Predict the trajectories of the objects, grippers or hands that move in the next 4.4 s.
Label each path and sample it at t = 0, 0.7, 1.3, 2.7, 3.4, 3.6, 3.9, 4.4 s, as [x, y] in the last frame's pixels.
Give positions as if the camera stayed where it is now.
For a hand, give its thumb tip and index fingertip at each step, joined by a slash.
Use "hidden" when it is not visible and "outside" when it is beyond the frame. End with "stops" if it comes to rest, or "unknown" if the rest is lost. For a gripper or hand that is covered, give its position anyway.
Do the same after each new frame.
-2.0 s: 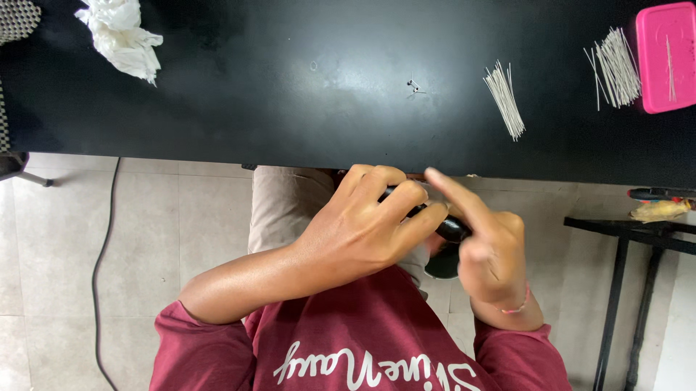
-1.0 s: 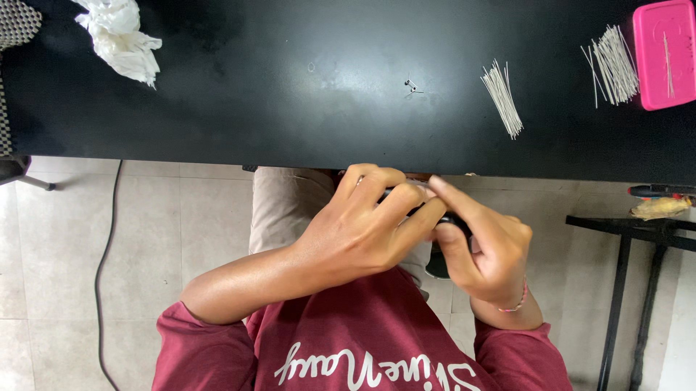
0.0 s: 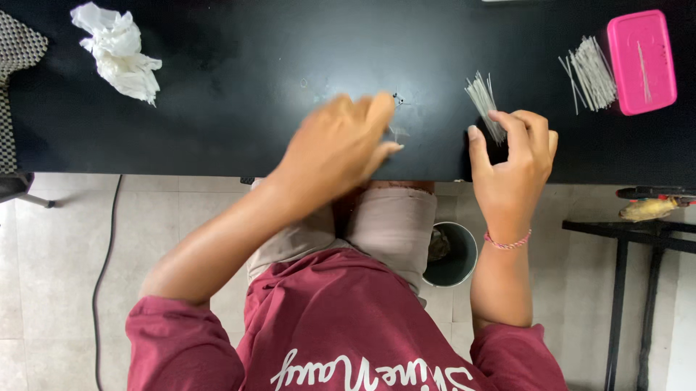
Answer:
black coiling tool with metal rod: hidden [381, 132] [390, 134] [397, 243] [399, 215] stops
black winding cap: [496, 153] [501, 139] [507, 137] hidden [464, 223] [459, 223] [457, 221] [451, 221]
thin silver wire: hidden hidden hidden [441, 267] [434, 182] [431, 184] [428, 181] [424, 228]
left hand: [396, 162]/[374, 130] [399, 149]/[385, 130] [407, 152]/[400, 130] [405, 257]/[406, 248] [416, 231]/[423, 208] [415, 230]/[423, 209] [412, 226]/[421, 204] [406, 217]/[423, 207]
right hand: [477, 129]/[485, 117] [493, 116]/[495, 122] [497, 111]/[496, 121] [459, 276]/[460, 267] [473, 225]/[475, 212] [465, 225]/[463, 215] [450, 229]/[460, 219] [442, 213]/[443, 225]

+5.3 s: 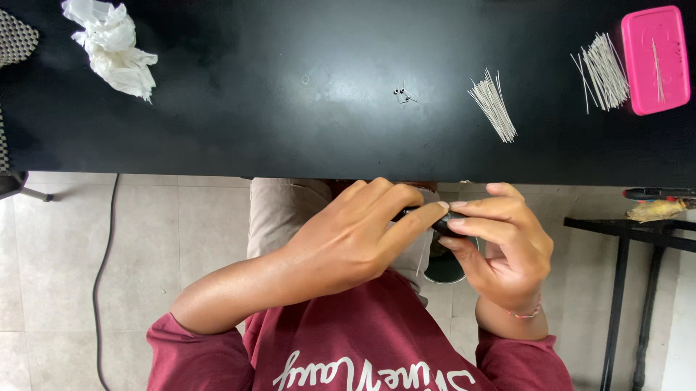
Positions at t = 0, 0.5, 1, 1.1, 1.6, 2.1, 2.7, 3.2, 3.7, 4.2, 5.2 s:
black coiling tool with metal rod: [407, 213] [410, 219] [406, 216] [405, 215] [402, 212] [398, 213] [398, 216] [396, 211] stops
black winding cap: [449, 226] [457, 230] [443, 224] [446, 222] [453, 237] [448, 233] [446, 243] [450, 236] [444, 237] [441, 240] [447, 239]
left hand: [412, 212]/[437, 206] [422, 234]/[445, 211] [412, 212]/[433, 206] [412, 211]/[423, 215] [411, 204]/[422, 220] [406, 205]/[429, 209] [408, 206]/[416, 226] [404, 205]/[425, 212] [412, 209]/[410, 226] [409, 208]/[421, 215] [407, 209]/[410, 222]
right hand: [444, 234]/[455, 227] [458, 233]/[463, 222] [438, 234]/[448, 235] [450, 226]/[467, 209] [466, 233]/[440, 206] [450, 254]/[444, 202] [473, 229]/[442, 207] [459, 255]/[442, 192] [465, 214]/[453, 182] [442, 234]/[429, 187] [453, 231]/[434, 205]

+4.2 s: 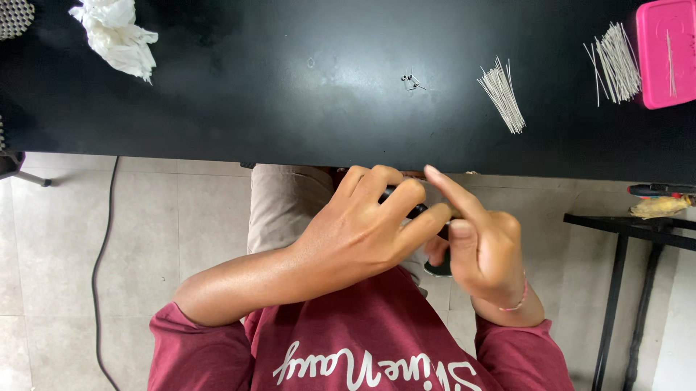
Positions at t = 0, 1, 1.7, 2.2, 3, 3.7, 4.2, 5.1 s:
black coiling tool with metal rod: [400, 202] [397, 202] [422, 207] [421, 181] [420, 143] [422, 255] [421, 247] [421, 219]
black winding cap: [446, 230] [452, 230] [467, 220] hidden hidden hidden hidden [479, 225]
thin silver wire: hidden hidden hidden hidden [454, 194] [454, 268] [454, 270] [460, 180]
left hand: [415, 196]/[427, 204] [414, 197]/[416, 211] [428, 218]/[441, 183] [405, 119]/[379, 80] [434, 175]/[437, 176] [426, 245]/[430, 243] [433, 266]/[453, 260] [434, 229]/[446, 210]
right hand: [448, 224]/[435, 176] [459, 221]/[440, 195] [466, 227]/[470, 172] [507, 112]/[517, 105] [462, 199]/[466, 201] [475, 279]/[470, 275] [461, 283]/[463, 274] [469, 237]/[482, 222]

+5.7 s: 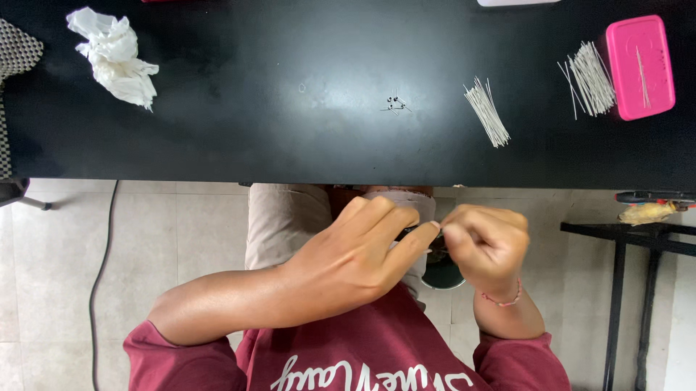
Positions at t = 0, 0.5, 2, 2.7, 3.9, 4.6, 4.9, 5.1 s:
black coiling tool with metal rod: [405, 231] [397, 210] [390, 218] [389, 220] [386, 218] [386, 212] [387, 220] [387, 220]
black winding cap: [456, 236] [450, 235] [438, 238] [443, 245] [438, 241] [435, 236] [437, 248] [442, 241]
thin silver wire: [430, 248] [425, 264] hidden hidden hidden hidden hidden hidden
left hand: [412, 232]/[430, 222] [412, 204]/[426, 213] [401, 212]/[420, 216] [399, 215]/[412, 227] [394, 212]/[412, 218] [404, 215]/[391, 237] [401, 214]/[411, 223] [402, 217]/[419, 217]
right hand: [449, 229]/[451, 235] [464, 256]/[435, 216] [446, 249]/[435, 201] [438, 254]/[435, 211] [432, 241]/[427, 211] [441, 235]/[443, 209] [458, 244]/[431, 213] [440, 239]/[427, 201]

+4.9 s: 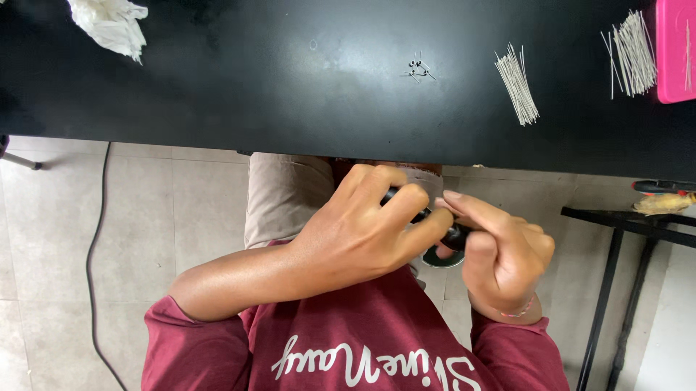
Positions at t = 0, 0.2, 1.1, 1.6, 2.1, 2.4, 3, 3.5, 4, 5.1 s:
black coiling tool with metal rod: [405, 204] [405, 205] hidden hidden [416, 199] [426, 255] [423, 245] [426, 216] [423, 218] [406, 199]
black winding cap: [457, 237] [463, 229] [498, 182] [514, 159] hidden hidden hidden [489, 221] [469, 225] [458, 221]
thin silver wire: hidden hidden hidden hidden [461, 206] [464, 264] [464, 267] [465, 175] [458, 177] hidden
left hand: [421, 198]/[432, 209] [424, 202]/[443, 203] [419, 103]/[393, 71] [436, 127]/[434, 90] [425, 208]/[422, 189] [422, 241]/[425, 238] [432, 262]/[453, 254] [429, 227]/[446, 205] [431, 225]/[445, 212] [421, 194]/[445, 196]
right hand: [482, 235]/[450, 198] [462, 228]/[448, 184] [523, 98]/[530, 98] [503, 127]/[498, 140] [498, 228]/[499, 215] [493, 271]/[492, 259] [478, 273]/[479, 263] [499, 223]/[501, 204] [470, 239]/[478, 225] [457, 233]/[467, 217]

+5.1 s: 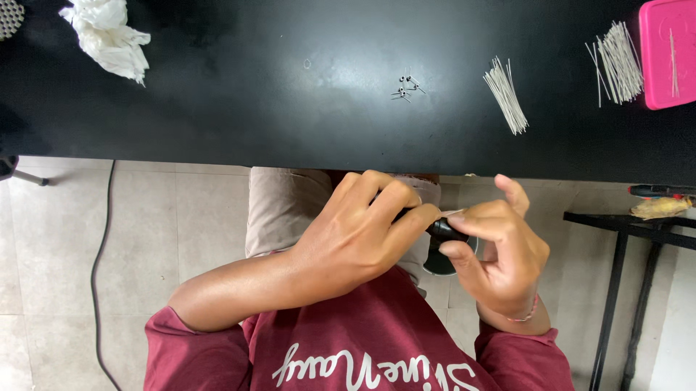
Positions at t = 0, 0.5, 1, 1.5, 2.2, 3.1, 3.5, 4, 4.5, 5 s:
black winding cap: [448, 229] [444, 230] [450, 229] [443, 224] [439, 239] [444, 236] [447, 237] [440, 234] [444, 238] [520, 192]
left hand: [409, 204]/[433, 205] [403, 202]/[401, 226] [415, 206]/[425, 211] [393, 199]/[408, 211] [421, 212]/[422, 219] [400, 204]/[407, 220] [401, 204]/[420, 217] [397, 206]/[392, 235] [428, 226]/[435, 214] [405, 220]/[411, 168]
right hand: [447, 241]/[456, 225] [472, 205]/[449, 185] [444, 229]/[431, 193] [435, 232]/[445, 215] [446, 227]/[426, 185] [455, 226]/[431, 205] [462, 260]/[437, 192] [463, 219]/[446, 191] [449, 218]/[433, 176] [498, 203]/[500, 182]

